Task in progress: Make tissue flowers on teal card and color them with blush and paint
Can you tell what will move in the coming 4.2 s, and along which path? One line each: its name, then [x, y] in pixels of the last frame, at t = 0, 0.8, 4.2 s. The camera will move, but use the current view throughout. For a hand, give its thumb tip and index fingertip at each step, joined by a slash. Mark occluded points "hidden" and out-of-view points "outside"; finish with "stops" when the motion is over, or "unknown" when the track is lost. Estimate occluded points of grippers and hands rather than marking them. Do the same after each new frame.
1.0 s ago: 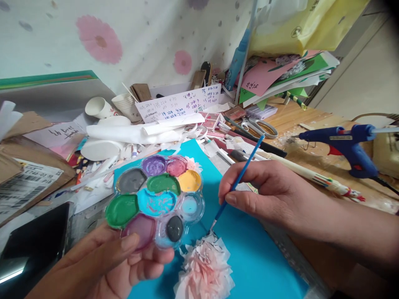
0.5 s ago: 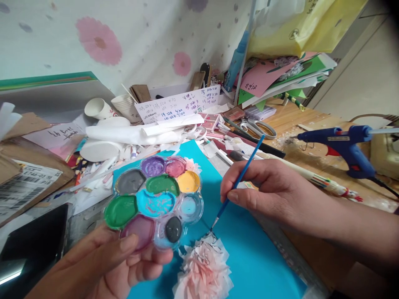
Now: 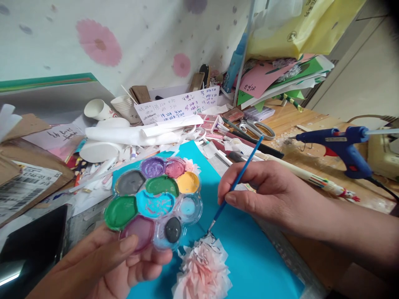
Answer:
blue paintbrush: [236, 182] [261, 159] [269, 196]
left hand: [161, 239]/[150, 219] [153, 242]/[148, 228] unknown
right hand: [228, 198]/[221, 202] [238, 176]/[239, 180] [244, 213]/[249, 211]

